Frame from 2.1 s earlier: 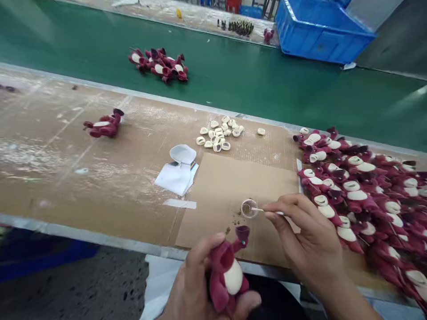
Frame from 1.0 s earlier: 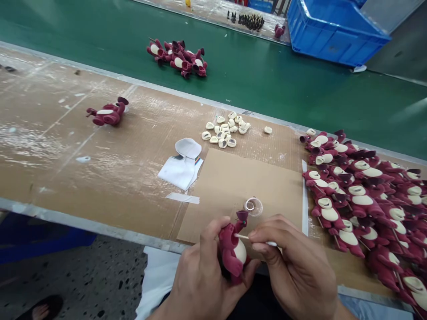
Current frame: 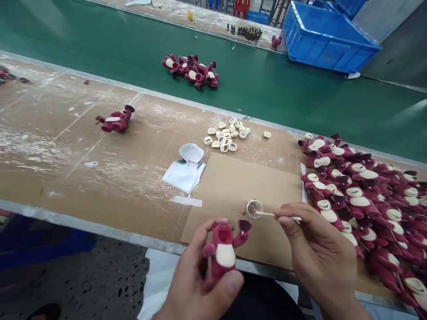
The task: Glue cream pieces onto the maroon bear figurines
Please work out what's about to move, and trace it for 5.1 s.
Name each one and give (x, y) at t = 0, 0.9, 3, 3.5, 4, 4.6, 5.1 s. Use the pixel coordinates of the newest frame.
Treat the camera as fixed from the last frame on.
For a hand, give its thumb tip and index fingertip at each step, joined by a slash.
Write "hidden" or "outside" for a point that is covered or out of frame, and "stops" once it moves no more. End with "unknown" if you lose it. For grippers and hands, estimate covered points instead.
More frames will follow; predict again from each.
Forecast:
maroon bear figurine: (223, 254) (234, 270) hidden hidden (173, 249) (197, 267) (211, 289)
cotton swab: (277, 215) (267, 258) (249, 205) stops
cream muzzle piece: hidden hidden (244, 150) (247, 150) (246, 151) (205, 243) (217, 263)
left hand: (235, 261)/(223, 221) (229, 243)/(260, 263) unknown
right hand: (278, 217)/(274, 215) (272, 253)/(266, 259) (242, 152)/(245, 150) (243, 151)/(248, 150) (242, 147)/(247, 150) (217, 233)/(207, 244) (236, 253)/(220, 269)

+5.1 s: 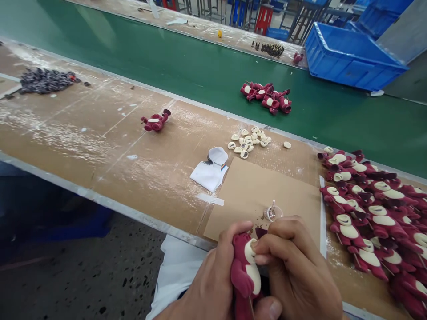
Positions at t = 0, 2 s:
maroon bear figurine: (246, 273) (288, 275)
left hand: (271, 293)/(245, 222) (290, 271)/(277, 235)
right hand: (266, 246)/(256, 257) (270, 277)/(276, 236)

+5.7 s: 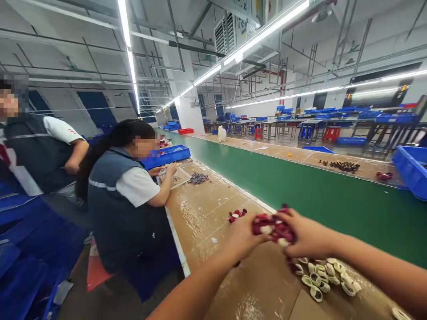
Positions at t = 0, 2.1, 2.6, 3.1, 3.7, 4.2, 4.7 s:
bunch of maroon bear figurines: (274, 228) (252, 251) stops

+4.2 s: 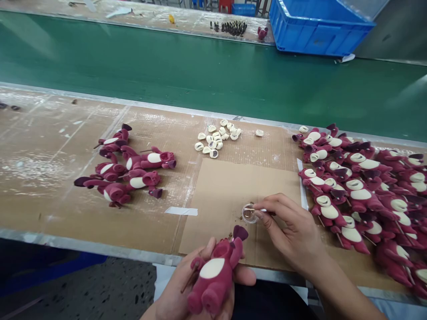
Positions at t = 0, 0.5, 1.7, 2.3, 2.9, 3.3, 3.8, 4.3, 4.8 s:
cotton swab: (258, 210) (256, 211) (256, 216) (261, 216) (262, 212) (263, 211) (267, 213) (264, 245) (262, 252)
maroon bear figurine: (215, 272) (205, 283) (196, 279) (229, 293) (242, 270) (244, 264) (243, 261) (244, 263) (244, 267)
left hand: (216, 244)/(239, 253) (211, 245)/(232, 269) (205, 257)/(225, 275) (220, 244)/(240, 272) (239, 229)/(260, 260) (244, 225)/(259, 256) (242, 223)/(261, 250) (242, 223)/(255, 265) (240, 229)/(253, 274)
right hand: (261, 211)/(253, 210) (260, 212)/(252, 212) (259, 217)/(252, 217) (265, 218)/(257, 216) (267, 213)/(261, 213) (269, 212)/(262, 212) (273, 217)/(267, 216) (270, 248)/(260, 248) (271, 251)/(259, 258)

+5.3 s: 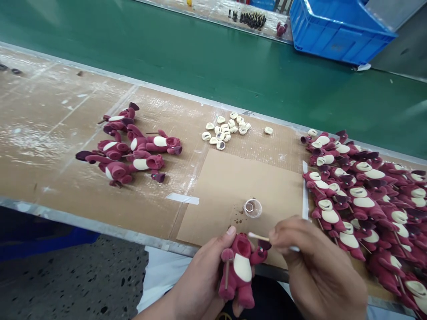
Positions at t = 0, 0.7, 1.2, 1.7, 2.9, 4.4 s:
cotton swab: (272, 241) (261, 206) (266, 247) (256, 254) (260, 210) (246, 254)
maroon bear figurine: (240, 267) (238, 258) (243, 258) (241, 264) (221, 245) (225, 255)
left hand: (238, 227)/(256, 263) (230, 221)/(250, 251) (241, 221)/(252, 252) (239, 226)/(253, 258) (211, 234)/(220, 225) (223, 251)/(224, 229)
right hand: (280, 236)/(270, 241) (267, 205)/(257, 205) (278, 245)/(264, 254) (274, 256)/(255, 265) (268, 210)/(256, 209) (255, 253)/(242, 264)

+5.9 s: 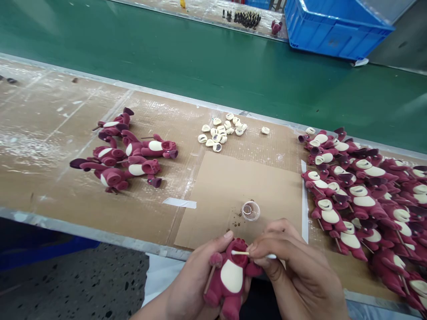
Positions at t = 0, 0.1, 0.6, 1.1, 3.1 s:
cotton swab: (254, 254) (254, 254) (254, 258) (265, 264) (243, 215)
maroon bear figurine: (231, 276) (231, 276) (231, 280) (229, 283) (174, 266)
cream muzzle piece: (266, 131) (266, 131) (266, 131) (266, 131) (260, 149)
left hand: (232, 230)/(248, 267) (231, 230)/(247, 266) (239, 234)/(248, 268) (238, 236)/(253, 278) (172, 228)/(195, 233)
right hand: (262, 254)/(252, 259) (262, 255)/(252, 258) (265, 260)/(253, 265) (274, 263)/(269, 269) (255, 144)/(260, 144)

